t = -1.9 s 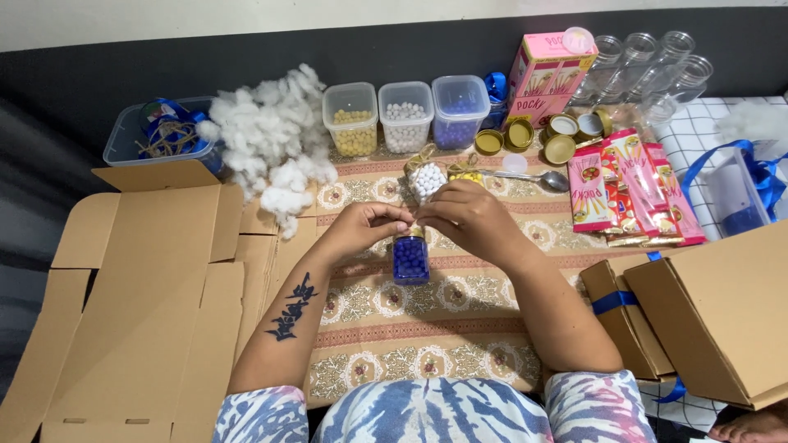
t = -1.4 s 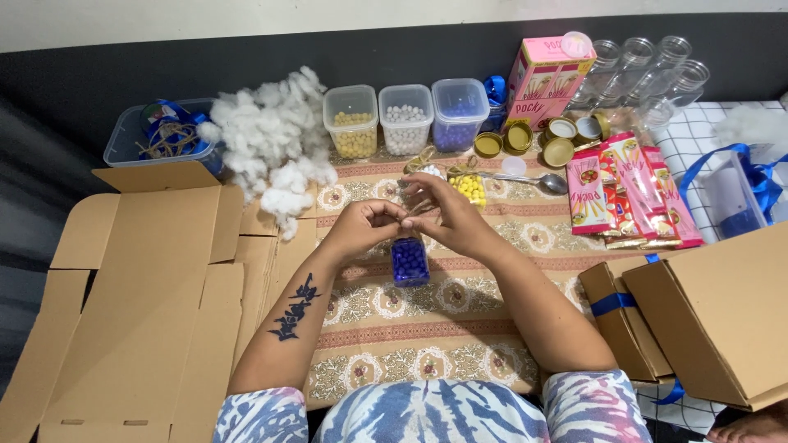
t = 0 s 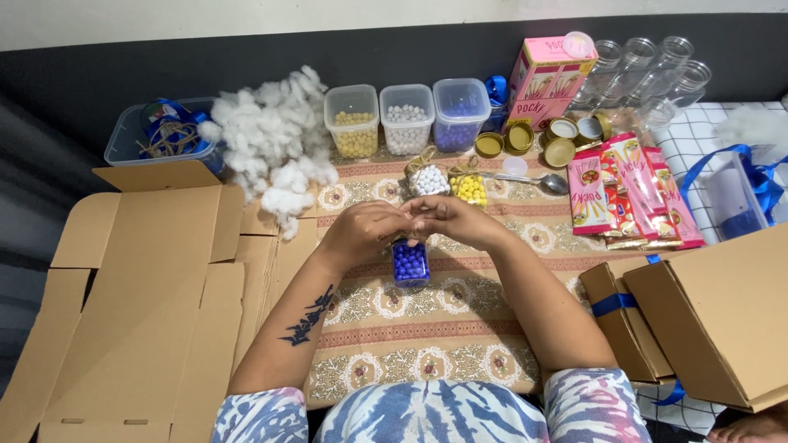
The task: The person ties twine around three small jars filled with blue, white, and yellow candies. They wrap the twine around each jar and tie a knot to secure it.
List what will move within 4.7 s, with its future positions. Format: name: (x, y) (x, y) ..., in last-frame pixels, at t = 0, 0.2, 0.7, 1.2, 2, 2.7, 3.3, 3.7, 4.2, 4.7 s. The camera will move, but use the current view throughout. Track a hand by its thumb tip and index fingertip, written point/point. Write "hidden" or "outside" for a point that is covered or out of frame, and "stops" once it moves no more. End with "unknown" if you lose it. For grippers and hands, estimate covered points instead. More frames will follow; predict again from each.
left hand: (405, 227)/(412, 227) (406, 225)/(414, 227) (393, 237)/(406, 228) (362, 254)/(379, 246) (377, 265)/(381, 259) (407, 249)/(407, 241) (407, 244)/(411, 232) (406, 242)/(403, 231) (404, 245)/(410, 236) (409, 254)/(409, 238)
right hand: (417, 227)/(400, 207) (415, 233)/(403, 207) (422, 226)/(419, 218) (469, 232)/(458, 233) (430, 238)/(424, 237) (426, 232)/(425, 235) (424, 233)/(423, 225) (414, 246)/(412, 237) (412, 248)/(413, 242) (408, 248)/(411, 232)

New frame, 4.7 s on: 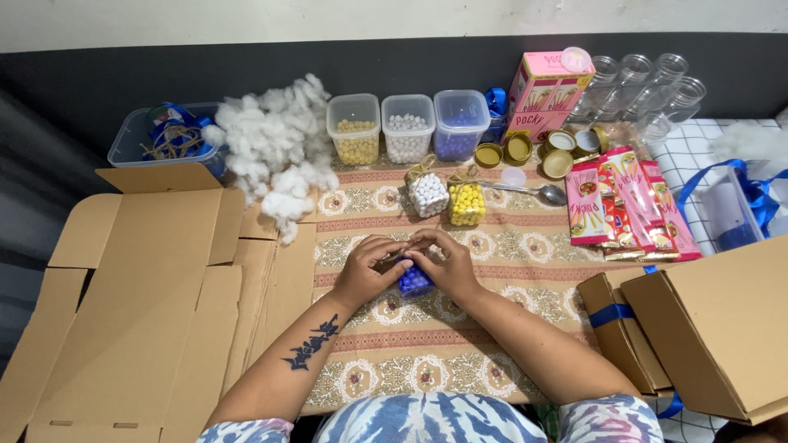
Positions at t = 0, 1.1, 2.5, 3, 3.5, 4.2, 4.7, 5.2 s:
left hand: (407, 262)/(407, 246) (404, 250)/(404, 243) (403, 261)/(403, 254) (403, 255)/(403, 244) (402, 252)/(406, 246) (397, 251)/(394, 247) stops
right hand: (406, 255)/(409, 239) (412, 252)/(404, 258) (410, 255)/(411, 250) (412, 250)/(411, 247) (417, 243)/(419, 225) (415, 246)/(419, 241) (433, 240)/(431, 241) (431, 237)/(428, 237)

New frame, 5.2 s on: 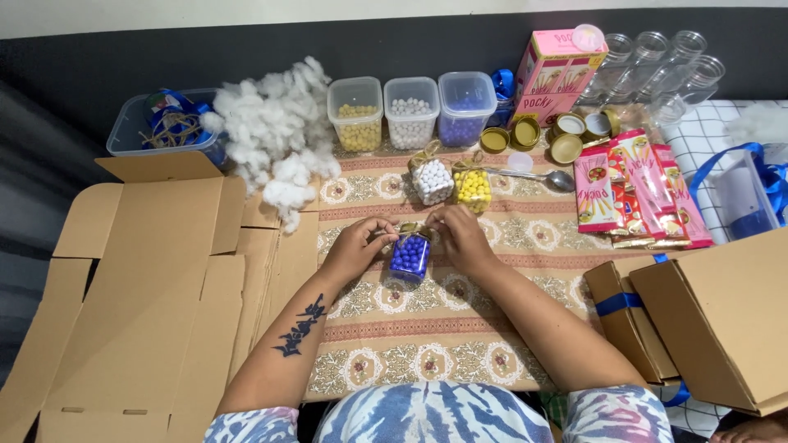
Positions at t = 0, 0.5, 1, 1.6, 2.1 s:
small jar of blue candies: (410, 255) (414, 259) (417, 269) (414, 260) (406, 230)
piece of brown twine: (412, 233) (405, 238) (406, 244) (400, 235) (396, 213)
left hand: (397, 238)/(392, 234) (399, 235)/(396, 233) (399, 240)/(396, 237) (403, 243)/(396, 228) (410, 248)/(381, 203)
right hand: (435, 224)/(431, 224) (414, 238)/(417, 235) (419, 285)/(418, 254) (405, 285)/(411, 250) (405, 252)/(408, 220)

